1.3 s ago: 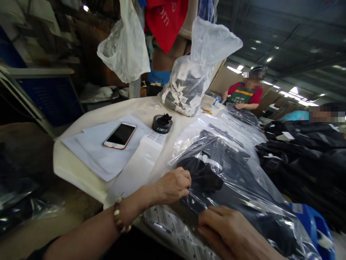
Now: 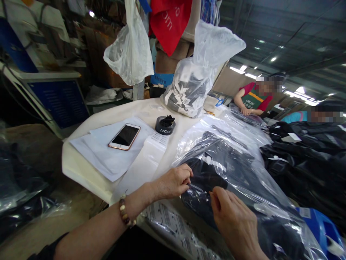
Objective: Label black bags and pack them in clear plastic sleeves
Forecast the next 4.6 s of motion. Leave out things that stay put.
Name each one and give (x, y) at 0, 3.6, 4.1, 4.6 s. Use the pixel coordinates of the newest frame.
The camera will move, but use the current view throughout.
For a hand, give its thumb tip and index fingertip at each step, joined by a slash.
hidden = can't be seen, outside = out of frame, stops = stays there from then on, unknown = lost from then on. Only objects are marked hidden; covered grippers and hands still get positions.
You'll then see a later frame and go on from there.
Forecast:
black bag in clear plastic sleeve: (238, 194) hidden (218, 192) (216, 203)

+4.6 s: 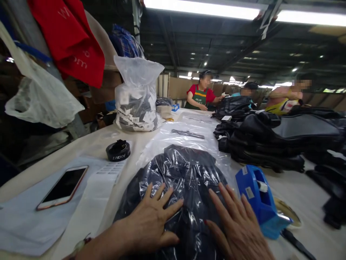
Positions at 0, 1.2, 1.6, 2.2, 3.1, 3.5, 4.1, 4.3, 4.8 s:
black bag in clear plastic sleeve: (176, 204) (172, 180) (172, 180) (169, 176) (166, 170) stops
strip of barcode labels on backing paper: (101, 184) (101, 184) (101, 184) (91, 195) (92, 190) (93, 190) (101, 186) stops
small white barcode sticker: hidden hidden hidden hidden (85, 195) (85, 196) (73, 182) (48, 209) (98, 195)
left hand: (177, 243)/(183, 202) (94, 211)/(91, 196) (97, 185)/(88, 187) (85, 203)/(93, 193) (87, 198)/(98, 192) (89, 202)/(99, 192) (51, 202)/(60, 197) (28, 196)/(46, 210) (93, 189)/(97, 198)

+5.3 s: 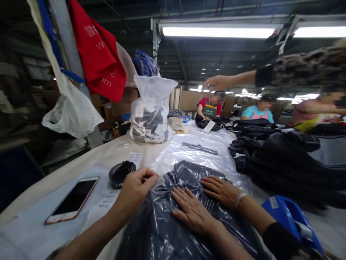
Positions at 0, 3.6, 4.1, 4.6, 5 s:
small white barcode sticker: (159, 178) (189, 191) (189, 192) (188, 191) (184, 189)
left hand: (159, 176)/(157, 182) (186, 189)/(185, 189) (186, 189)/(185, 189) (186, 189)/(185, 189) (185, 185)/(181, 188)

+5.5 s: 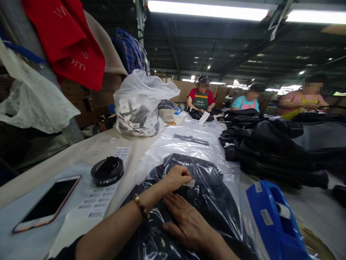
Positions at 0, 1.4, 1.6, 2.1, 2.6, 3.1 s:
right hand: (161, 229)/(162, 200) (165, 218)/(168, 198) stops

